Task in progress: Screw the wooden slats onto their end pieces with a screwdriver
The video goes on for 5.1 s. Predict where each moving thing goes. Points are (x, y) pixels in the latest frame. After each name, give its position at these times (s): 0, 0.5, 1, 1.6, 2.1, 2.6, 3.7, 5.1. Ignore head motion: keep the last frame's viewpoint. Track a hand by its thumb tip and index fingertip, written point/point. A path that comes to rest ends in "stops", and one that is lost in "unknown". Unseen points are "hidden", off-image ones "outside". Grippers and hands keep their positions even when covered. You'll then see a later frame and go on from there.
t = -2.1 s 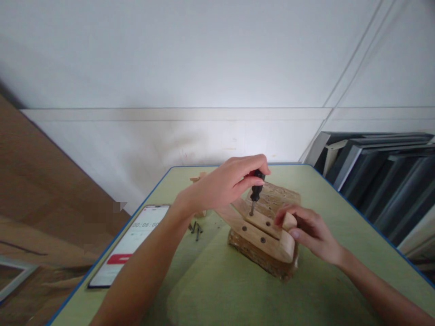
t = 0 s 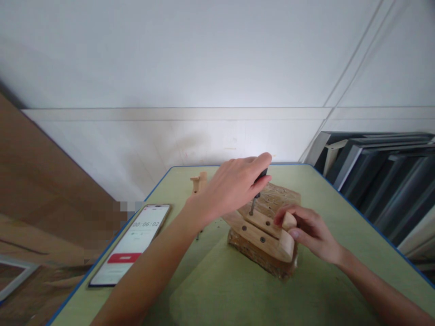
black-handled screwdriver: (258, 191) (259, 192) (259, 192) (262, 192) (259, 190) (255, 205) (258, 191) (260, 195)
left hand: (267, 178)/(264, 176) (266, 183)/(267, 180) (268, 184)/(270, 180) (269, 187)/(276, 179) (270, 179)/(269, 177) (273, 178)/(268, 170) (268, 184)/(271, 178) (270, 184)/(280, 185)

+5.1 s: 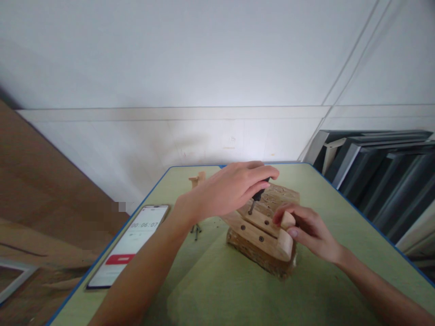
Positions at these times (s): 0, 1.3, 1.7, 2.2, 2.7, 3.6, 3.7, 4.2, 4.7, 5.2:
black-handled screwdriver: (258, 195) (297, 186) (309, 195) (311, 197) (318, 199) (318, 200) (319, 199) (309, 199) (304, 213) (298, 209)
left hand: (267, 183)/(277, 184) (285, 187)/(281, 183) (297, 200)/(288, 193) (202, 233)/(196, 237) (199, 242)/(195, 245) (180, 238)/(182, 242) (181, 238)/(183, 243) (234, 226)/(235, 234) (279, 205)/(281, 211) (267, 205)/(271, 211)
right hand: (285, 229)/(277, 223) (302, 206)/(287, 197) (314, 192)/(303, 192) (315, 189)/(309, 192) (320, 187)/(315, 197) (320, 189)/(311, 197) (321, 189)/(311, 197) (298, 208)/(302, 212) (293, 226)/(305, 232) (293, 220)/(300, 227)

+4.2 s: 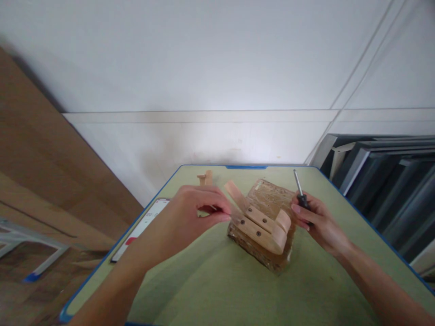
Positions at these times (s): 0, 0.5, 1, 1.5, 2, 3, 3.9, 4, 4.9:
black-handled screwdriver: (302, 198) (297, 211) (292, 207) (292, 209) (291, 207) (291, 209) (296, 203) (300, 197) (278, 176)
left hand: (230, 214)/(230, 221) (273, 202)/(274, 207) (264, 201)/(266, 207) (266, 202)/(271, 208) (264, 208)/(268, 214) (266, 207)/(267, 217) (267, 210)/(268, 212) (268, 213)/(270, 211) (265, 218)/(270, 203)
right hand: (291, 206)/(296, 210) (285, 221)/(298, 228) (286, 216)/(293, 224) (285, 217)/(290, 223) (285, 215)/(286, 219) (285, 216)/(286, 220) (293, 211)/(284, 214) (298, 201)/(284, 202) (279, 175)/(276, 161)

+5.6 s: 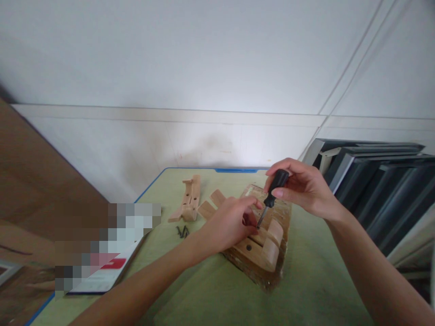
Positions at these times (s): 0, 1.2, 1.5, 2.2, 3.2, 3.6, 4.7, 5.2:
black-handled screwdriver: (273, 194) (269, 198) (269, 200) (270, 202) (268, 199) (268, 198) (266, 198) (264, 198)
left hand: (256, 232)/(264, 215) (259, 230)/(261, 219) (258, 231)/(263, 215) (259, 234)/(261, 227) (255, 229)/(256, 230) (257, 230)/(258, 230) (242, 228)/(255, 223) (249, 226)/(246, 233)
right hand: (274, 193)/(270, 177) (270, 209)/(262, 184) (282, 193)/(266, 179) (269, 200)/(277, 187) (257, 200)/(259, 180) (258, 192)/(263, 187) (255, 193)/(260, 187) (255, 192)/(260, 188)

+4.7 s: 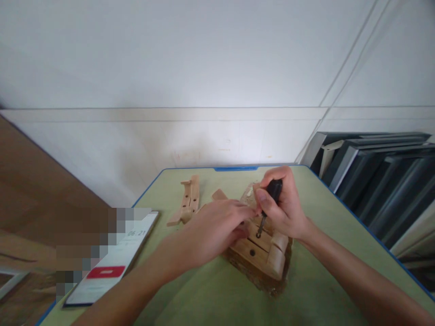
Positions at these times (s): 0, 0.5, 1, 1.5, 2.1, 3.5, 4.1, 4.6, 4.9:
black-handled screwdriver: (270, 199) (268, 199) (268, 201) (264, 200) (263, 200) (271, 206) (273, 206) (276, 211) (276, 211)
small dark screw: (259, 233) (257, 232) (259, 233) (257, 232) (256, 230) (262, 244) (261, 246) (261, 243) (261, 240)
left hand: (245, 231)/(258, 225) (252, 228)/(249, 236) stops
right hand: (258, 194)/(263, 188) (257, 193)/(263, 189) (255, 195)/(261, 189) (252, 195)/(257, 189) (248, 199)/(253, 191) (274, 195)/(269, 185) (263, 189)/(283, 187) (268, 201)/(274, 195) (296, 199)/(269, 198)

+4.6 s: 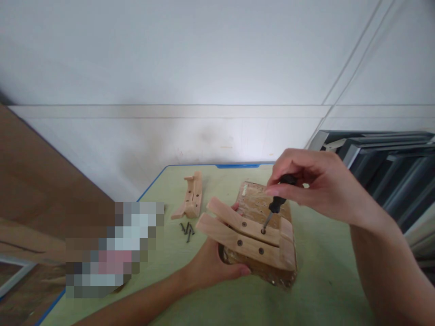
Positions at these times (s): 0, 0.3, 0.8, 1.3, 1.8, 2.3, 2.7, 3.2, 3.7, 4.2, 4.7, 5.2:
black-handled screwdriver: (277, 202) (277, 202) (277, 198) (278, 198) (280, 198) (278, 196) (278, 197) (273, 197) (272, 195) (273, 197) (274, 202) (271, 194)
right hand: (270, 192)/(276, 187) (297, 191)/(271, 189) (291, 189)/(273, 180) (284, 190)/(278, 188) (277, 182)/(284, 188) (275, 177)/(289, 188) (286, 189)/(274, 182) (282, 182)/(270, 177) (279, 182)/(272, 174) (277, 188)/(283, 179) (280, 202)/(271, 197) (268, 183)/(269, 184)

